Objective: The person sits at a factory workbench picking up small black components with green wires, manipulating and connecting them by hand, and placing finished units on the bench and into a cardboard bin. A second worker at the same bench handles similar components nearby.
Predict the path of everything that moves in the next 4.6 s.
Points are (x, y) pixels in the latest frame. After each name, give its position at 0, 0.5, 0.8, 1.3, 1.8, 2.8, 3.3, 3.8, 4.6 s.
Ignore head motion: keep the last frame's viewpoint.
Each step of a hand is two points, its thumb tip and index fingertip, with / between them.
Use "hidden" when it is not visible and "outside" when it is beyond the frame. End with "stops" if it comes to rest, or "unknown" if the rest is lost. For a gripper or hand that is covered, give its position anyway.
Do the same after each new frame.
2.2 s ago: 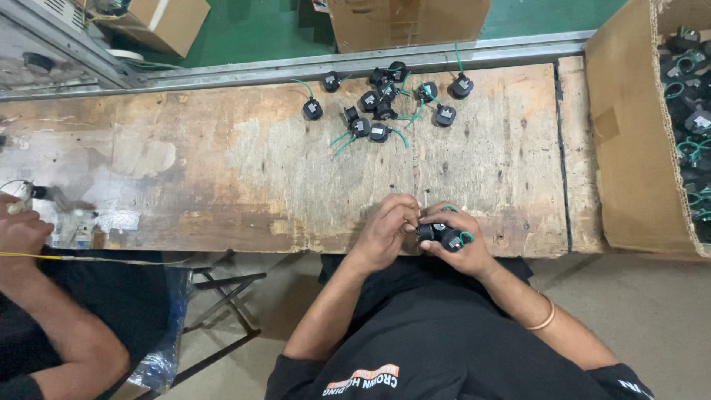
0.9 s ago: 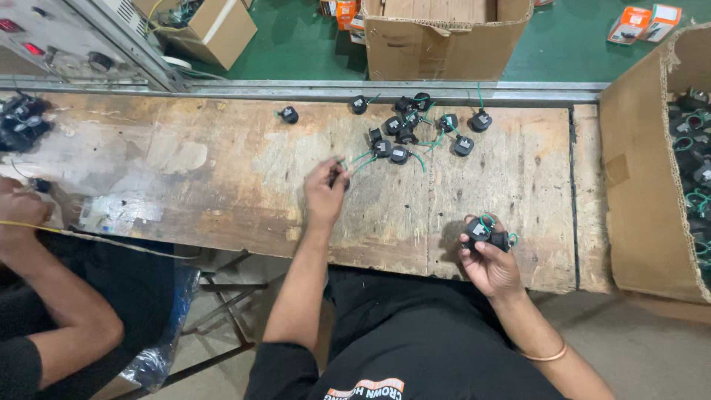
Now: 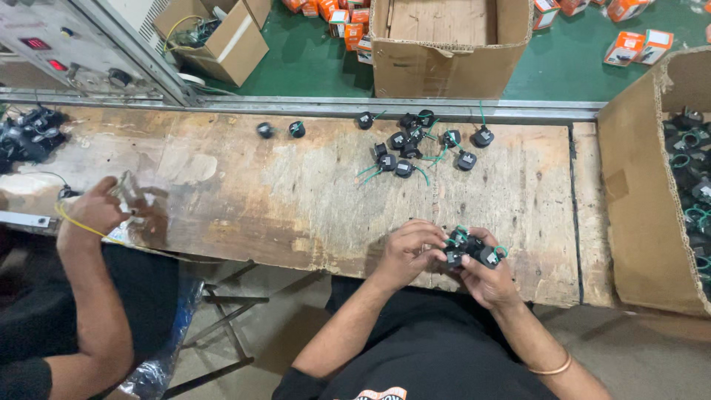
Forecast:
bunch of black components with green wires: (471, 250) (473, 252) (478, 266) outside hidden hidden hidden hidden hidden
black component with green wire: (297, 129) (297, 129) (297, 129) (297, 129) (297, 129) (353, 173) (427, 265) (437, 268) (438, 257)
black component with green wire: (387, 162) (387, 162) (387, 162) (387, 162) (387, 162) (387, 162) (387, 162) (387, 162) (371, 187)
left hand: (447, 256)/(442, 244) (419, 249)/(400, 250) (392, 235)/(382, 241) (400, 240)/(389, 242) (398, 244)/(388, 243) (365, 164)/(363, 154) (419, 240)/(421, 234) (427, 261)/(424, 253) (382, 185)/(381, 177)
right hand: (465, 261)/(469, 233) (467, 262)/(472, 234) (468, 282)/(470, 252) (699, 250)/(704, 215) (669, 201)/(671, 180) (445, 269)/(434, 247) (427, 276)/(427, 240) (432, 271)/(431, 253) (434, 267)/(434, 249)

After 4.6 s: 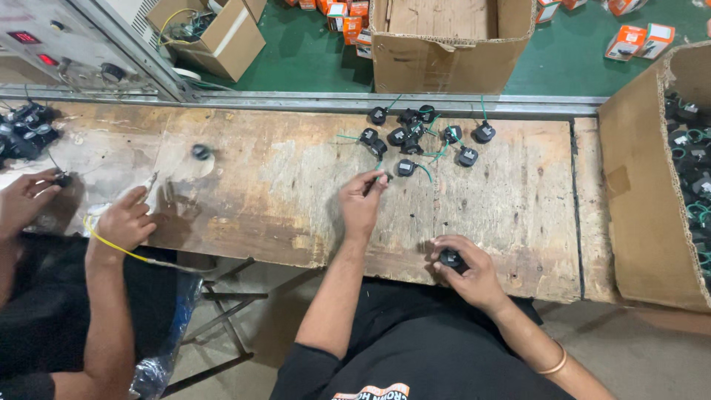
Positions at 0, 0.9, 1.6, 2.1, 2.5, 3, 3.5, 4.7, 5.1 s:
black component with green wire: (372, 183) (431, 258) hidden hidden hidden hidden hidden hidden hidden
black component with green wire: (200, 152) (200, 152) (200, 152) (384, 188) (360, 219) (449, 263) (445, 273) hidden hidden
black component with green wire: hidden hidden hidden hidden (341, 136) (341, 136) (341, 136) (461, 259) (455, 264)
bunch of black components with green wires: hidden hidden hidden hidden hidden (452, 265) (447, 272) (471, 264) (464, 269)
left hand: (384, 182)/(382, 173) (440, 254)/(431, 247) (334, 152)/(301, 125) (390, 201)/(383, 171) (374, 217)/(363, 210) (450, 250)/(447, 240) (449, 266)/(434, 255) (455, 245)/(462, 237) (457, 253)/(441, 247)
right hand: (437, 265)/(437, 246) (435, 273)/(438, 248) (444, 264)/(440, 240) (444, 264)/(436, 257) (446, 262)/(440, 256) (439, 278)/(441, 249) (437, 277)/(438, 258) (448, 268)/(454, 245) (447, 272)/(451, 249)

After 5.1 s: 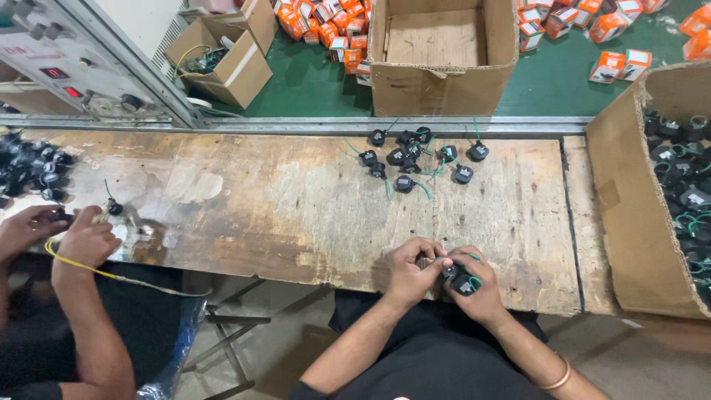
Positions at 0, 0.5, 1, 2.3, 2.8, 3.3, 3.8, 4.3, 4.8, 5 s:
bunch of black components with green wires: (461, 279) (471, 259) (477, 263) (469, 259) (468, 266) (465, 269) (473, 261) (470, 260) (480, 256) (474, 249)
black component with green wire: hidden (227, 171) (227, 171) (454, 264) (450, 271) (447, 275) (458, 263) (455, 263) (467, 258) hidden
black component with green wire: hidden hidden hidden (264, 139) (264, 139) (264, 139) (264, 139) (292, 157) (314, 171) (387, 236)
left hand: (453, 262)/(437, 257) (366, 162)/(347, 152) (340, 172)/(309, 154) (433, 261)/(439, 255) (442, 274)/(429, 261) (436, 268)/(423, 262) (277, 177)/(242, 156) (306, 141)/(299, 129) (306, 173)/(302, 167) (380, 221)/(374, 218)
right hand: (445, 283)/(448, 260) (466, 270)/(466, 245) (469, 274)/(474, 251) (468, 265)/(468, 239) (461, 275)/(459, 253) (461, 278)/(458, 254) (472, 265)/(465, 244) (470, 266)/(464, 244) (484, 260)/(475, 239) (482, 258)/(472, 235)

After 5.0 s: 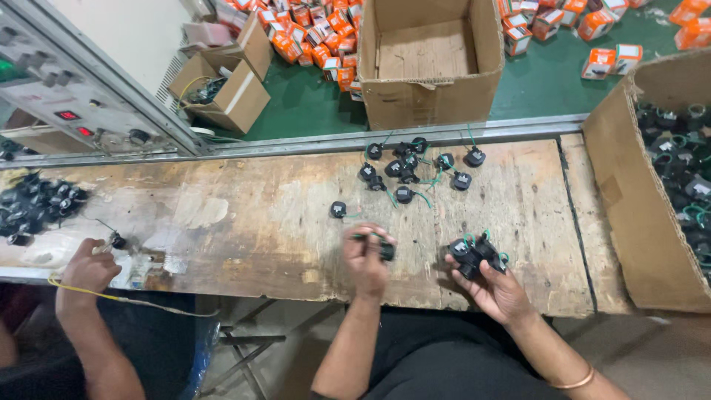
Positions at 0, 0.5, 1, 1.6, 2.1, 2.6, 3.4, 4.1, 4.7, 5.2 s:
bunch of black components with green wires: (475, 256) (476, 262) (480, 258) (469, 263) (463, 265) (465, 263) (470, 269) (471, 267) (477, 271) outside
black component with green wire: (384, 250) (452, 269) (466, 265) hidden hidden hidden hidden hidden hidden hidden
black component with green wire: (338, 209) (338, 209) (338, 209) (338, 209) (338, 209) (341, 226) (459, 272) (460, 274) hidden hidden
left hand: (378, 235)/(372, 232) (443, 272)/(440, 264) (414, 262)/(405, 255) (325, 257)/(315, 247) (333, 249)/(313, 230) (354, 223)/(352, 217) (453, 260)/(462, 251) (451, 265)/(457, 254) (398, 248)/(398, 236) (402, 252)/(400, 239)
right hand: (484, 264)/(472, 242) (462, 277)/(474, 248) (480, 267)/(481, 241) (465, 275)/(469, 245) (463, 275)/(462, 240) (466, 275)/(463, 240) (463, 284)/(455, 242) (462, 285)/(459, 243) (477, 284)/(475, 245) (662, 250)/(683, 199)

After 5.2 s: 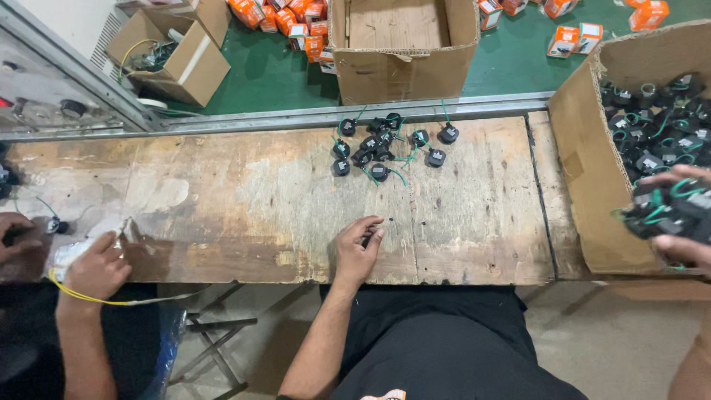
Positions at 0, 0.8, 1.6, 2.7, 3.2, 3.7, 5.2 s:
black component with green wire: (435, 158) (435, 158) (425, 181) (436, 180) (395, 202) (441, 242) hidden
black component with green wire: (448, 134) (448, 134) (441, 202) (444, 248) (451, 238) (445, 247) hidden
black component with green wire: (341, 168) (341, 168) (341, 168) (341, 168) (341, 168) (341, 168) (431, 246)
left hand: (381, 231)/(379, 218) (382, 231)/(380, 220) (383, 229)/(381, 216) (421, 218)/(423, 203) (401, 196)/(400, 183) (435, 246)/(437, 237) (424, 247)/(423, 239)
right hand: (626, 221)/(648, 173) (538, 223)/(534, 208) (433, 213)/(433, 194) (434, 253)/(440, 234) (438, 247)/(442, 222) (435, 255)/(436, 240) (424, 263)/(428, 239)

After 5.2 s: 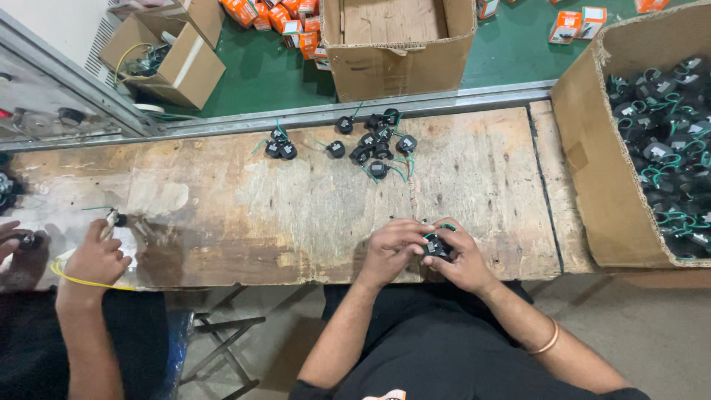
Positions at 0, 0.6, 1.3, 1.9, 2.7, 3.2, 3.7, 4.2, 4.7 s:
black component with green wire: (336, 149) (336, 149) (404, 216) (425, 254) (433, 255) hidden hidden hidden hidden
bunch of black components with green wires: (438, 246) (445, 263) (461, 243) (442, 259) (447, 256) (457, 234) (462, 232) (449, 244) (446, 246)
black component with green wire: (360, 154) (360, 154) (360, 154) (360, 154) (360, 154) (342, 162) (345, 172) (434, 250) (432, 250)
left hand: (423, 247)/(422, 239) (327, 154)/(294, 141) (386, 211)/(387, 202) (432, 246)/(422, 238) (391, 199)/(392, 181) (343, 173)/(343, 153) (347, 173)/(347, 164) (424, 236)/(426, 230) (403, 230)/(395, 224)
right hand: (425, 263)/(427, 238) (421, 272)/(434, 262) (442, 253)/(440, 221) (431, 264)/(434, 241) (438, 270)/(431, 247) (460, 243)/(450, 219) (468, 239)/(455, 217) (446, 248)/(442, 226) (443, 257)/(442, 232)

